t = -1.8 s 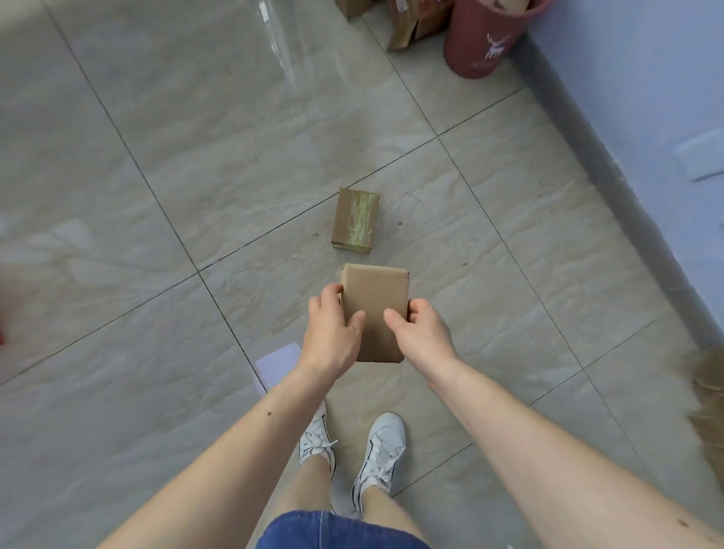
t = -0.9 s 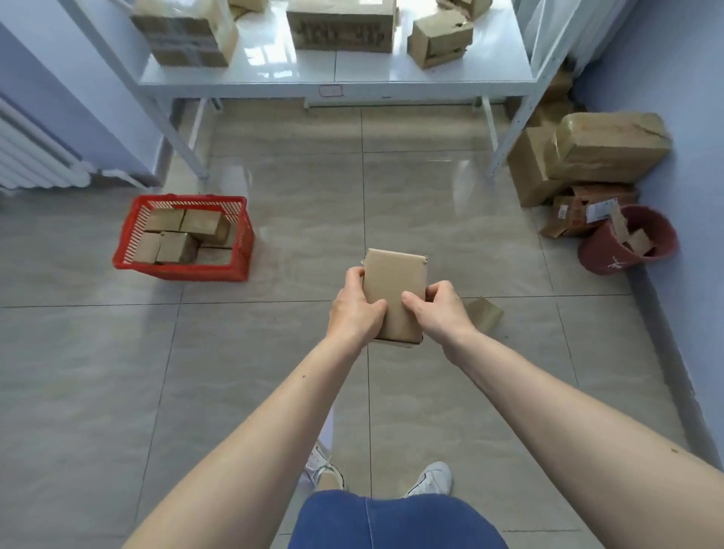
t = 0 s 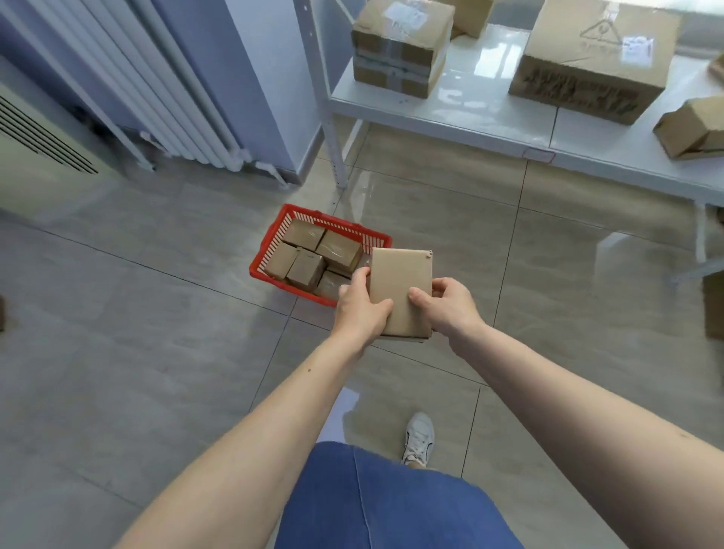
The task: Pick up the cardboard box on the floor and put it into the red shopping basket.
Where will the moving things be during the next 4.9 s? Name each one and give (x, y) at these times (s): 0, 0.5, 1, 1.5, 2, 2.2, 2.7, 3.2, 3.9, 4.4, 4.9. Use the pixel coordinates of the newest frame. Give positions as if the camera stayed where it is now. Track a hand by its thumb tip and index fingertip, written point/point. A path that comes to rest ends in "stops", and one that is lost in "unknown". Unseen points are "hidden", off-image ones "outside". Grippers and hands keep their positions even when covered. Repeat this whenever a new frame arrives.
plain brown cardboard box: (402, 292) (324, 243) (324, 247) (328, 277) (332, 281) (330, 279) stops
left hand: (388, 301)/(371, 268) (294, 245)/(290, 224) (305, 239)/(307, 232) (315, 273)/(316, 269) (320, 275)/(318, 270) (318, 271)/(316, 267) (319, 250)/(319, 249) (383, 268)/(384, 271) (574, 366)/(569, 368) (670, 416)/(661, 418) (687, 457)/(679, 456)
right hand: (409, 288)/(421, 286) (322, 231)/(333, 233) (324, 234)/(335, 237) (327, 269)/(334, 273) (333, 275)/(341, 277) (331, 274)/(347, 276) (334, 261)/(342, 268) (398, 287)/(403, 292) (587, 406)/(592, 408) (697, 470)/(699, 473) (700, 493)/(697, 493)

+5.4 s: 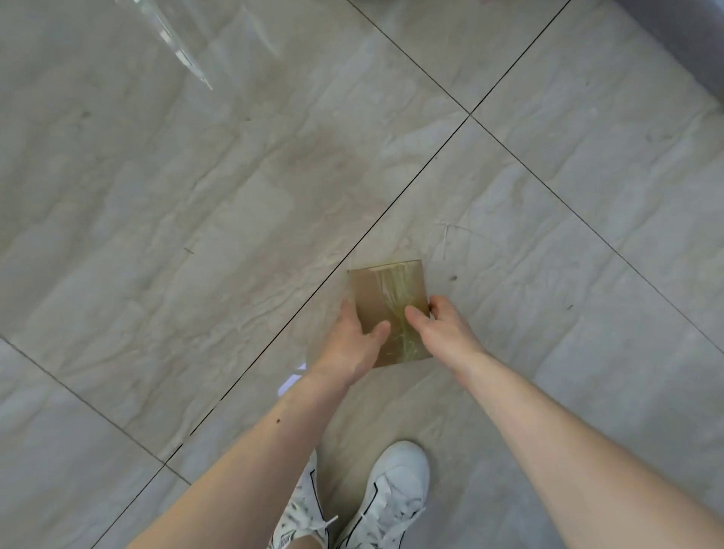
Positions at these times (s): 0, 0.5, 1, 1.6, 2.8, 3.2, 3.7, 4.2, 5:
cardboard box with yellow tape: (390, 311) (378, 300) hidden hidden hidden outside outside outside outside
left hand: (383, 322)/(359, 307) (367, 334)/(340, 301) unknown
right hand: (404, 305)/(418, 303) (408, 292)/(419, 278) unknown

